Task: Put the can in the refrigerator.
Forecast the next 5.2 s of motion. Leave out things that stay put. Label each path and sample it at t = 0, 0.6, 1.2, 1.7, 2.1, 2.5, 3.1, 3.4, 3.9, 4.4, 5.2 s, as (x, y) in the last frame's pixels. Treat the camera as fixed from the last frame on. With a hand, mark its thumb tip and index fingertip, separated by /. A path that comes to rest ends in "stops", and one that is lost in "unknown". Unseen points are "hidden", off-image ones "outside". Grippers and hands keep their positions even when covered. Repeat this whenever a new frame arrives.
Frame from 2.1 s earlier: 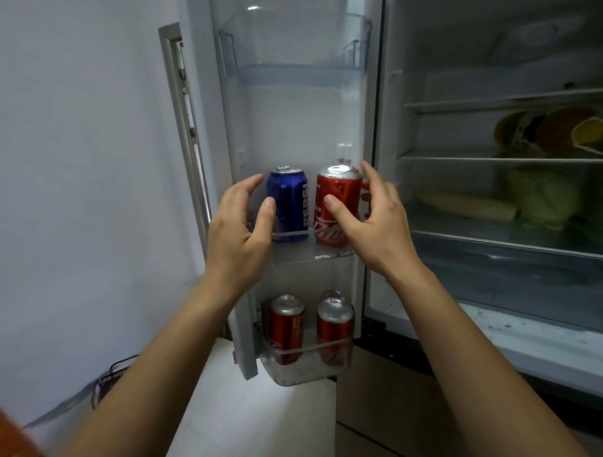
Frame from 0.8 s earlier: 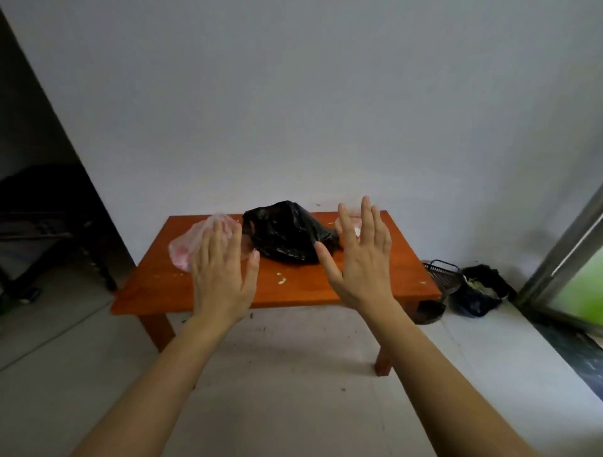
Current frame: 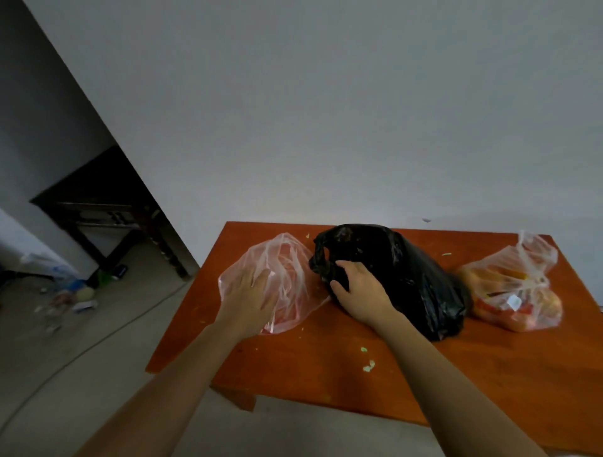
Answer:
red cola can: hidden hidden (236, 298) (238, 291) (246, 280) (260, 275) (285, 280) (316, 334) (431, 424) hidden hidden
large pink plastic bag: (275, 283) (262, 277) (241, 301) (246, 312) (254, 300) (273, 285) (280, 291) (286, 316) (264, 374) hidden hidden
left hand: (278, 288)/(274, 269) (286, 271)/(287, 275) (219, 307)/(222, 290) (223, 311)/(224, 297) (231, 293)/(233, 282) (254, 282)/(248, 263) (271, 259)/(277, 241) (279, 278)/(282, 248) (347, 303)/(338, 287) unknown
right hand: (333, 278)/(339, 257) (294, 289)/(301, 281) (233, 286)/(245, 291) (229, 304)/(235, 306) (236, 279)/(251, 280) (258, 276)/(266, 283) (288, 272)/(309, 271) (339, 340)/(321, 346) (473, 450)/(483, 446) unknown

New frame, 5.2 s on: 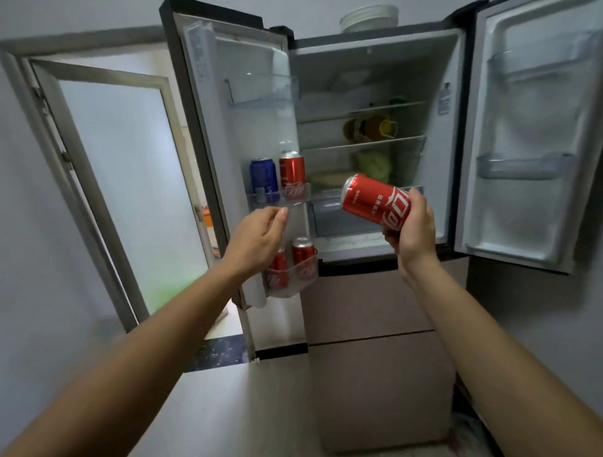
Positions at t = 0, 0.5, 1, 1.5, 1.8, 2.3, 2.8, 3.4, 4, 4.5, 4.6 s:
red cola can: (379, 203) (321, 65) (268, 70) (253, 82) (253, 86) (255, 84) (255, 84) hidden hidden hidden hidden
clear fridge drawer: (353, 217) (353, 217) (353, 217) (353, 217) (353, 217) (353, 217) (353, 217) (353, 217) (364, 212) (368, 223) (370, 228)
left hand: (287, 208)/(288, 215) (254, 129)/(237, 97) (231, 134)/(224, 93) (229, 134)/(210, 96) (228, 136)/(210, 99) (232, 137)/(211, 105) (345, 197)/(337, 173) (362, 218)/(355, 195) (347, 206)/(347, 200) (347, 214)/(351, 200) (351, 213)/(354, 203)
right hand: (411, 191)/(398, 199) (328, 59)/(339, 70) (256, 67)/(265, 39) (243, 91)/(228, 66) (241, 87)/(226, 73) (270, 71)/(263, 73) (359, 202)/(362, 180) (403, 216)/(406, 195) (385, 206)/(378, 193) (392, 205)/(386, 194) (396, 205)/(390, 196)

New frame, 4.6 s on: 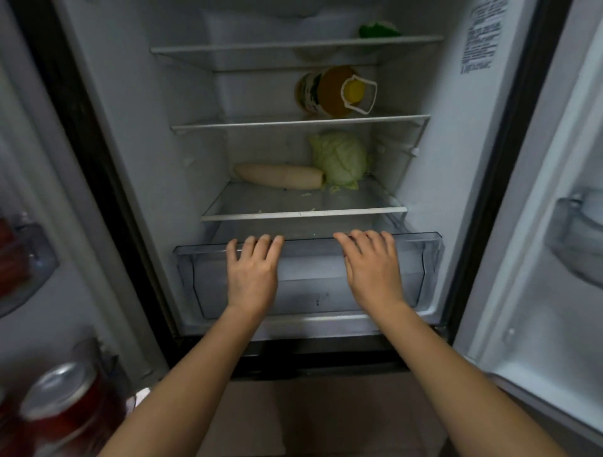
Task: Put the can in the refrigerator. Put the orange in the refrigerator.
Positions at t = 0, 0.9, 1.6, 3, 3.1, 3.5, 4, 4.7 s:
clear fridge drawer: (309, 277) (312, 295) stops
left hand: (261, 262)/(271, 240) (264, 337)/(253, 297) unknown
right hand: (351, 253)/(343, 233) (352, 318)/(357, 279) outside unknown

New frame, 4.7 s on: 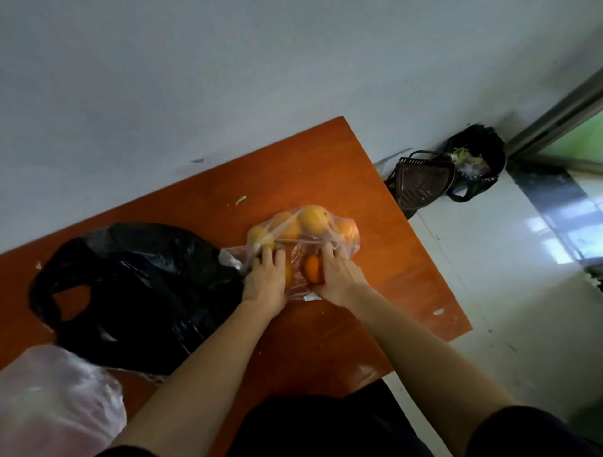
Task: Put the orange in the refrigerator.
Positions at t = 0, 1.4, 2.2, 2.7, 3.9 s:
small clear bag with label: (300, 250) (293, 238) stops
orange: (284, 275) outside hidden hidden hidden
left hand: (286, 291)/(278, 253) outside unknown

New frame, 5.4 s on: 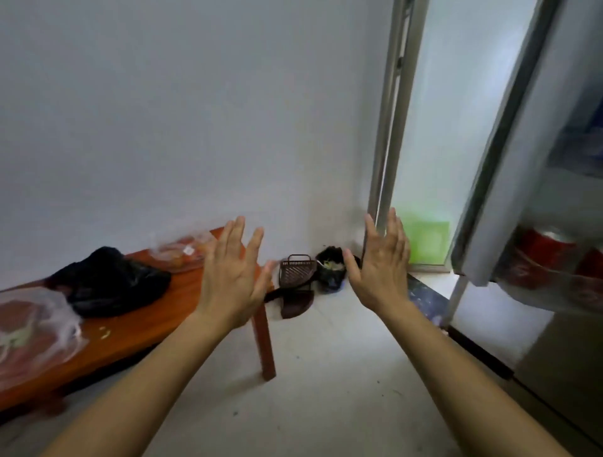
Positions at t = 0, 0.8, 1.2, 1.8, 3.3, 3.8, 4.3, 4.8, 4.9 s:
small clear bag with label: (181, 252) (181, 252) (188, 243) (198, 269) (189, 253) stops
orange: (174, 256) (174, 256) (174, 256) hidden (198, 196) (282, 213) (471, 288) outside outside
orange: hidden hidden (187, 222) (200, 246) (236, 203) (337, 252) outside outside outside
left hand: (270, 262)/(257, 231) (169, 212)/(158, 202) (166, 225)/(170, 220) (184, 258)/(181, 255) (209, 203)/(206, 193) (304, 231)/(310, 215) (505, 342)/(526, 289) outside outside
right hand: (346, 250)/(369, 218) (218, 201)/(218, 188) (193, 215)/(186, 211) (195, 254)/(201, 248) (232, 212)/(244, 197) (334, 255)/(361, 243) outside outside outside

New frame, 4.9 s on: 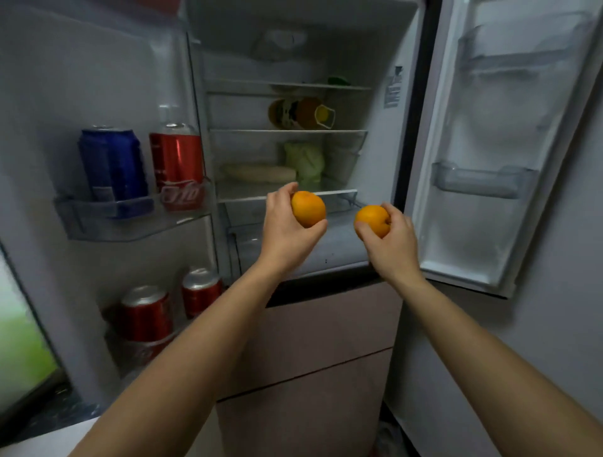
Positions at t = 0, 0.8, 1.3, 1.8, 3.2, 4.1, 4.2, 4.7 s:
orange: (307, 209) (305, 205) (304, 233) (307, 237) hidden hidden hidden hidden
orange: (372, 221) (327, 204) (324, 235) (329, 234) hidden hidden hidden hidden
left hand: (325, 221)/(297, 183) (299, 223)/(288, 219) (293, 237)/(293, 240) (289, 186)/(276, 178) unknown
right hand: (360, 220)/(384, 201) (321, 217)/(322, 211) (322, 242)/(318, 237) (317, 184)/(316, 178) unknown

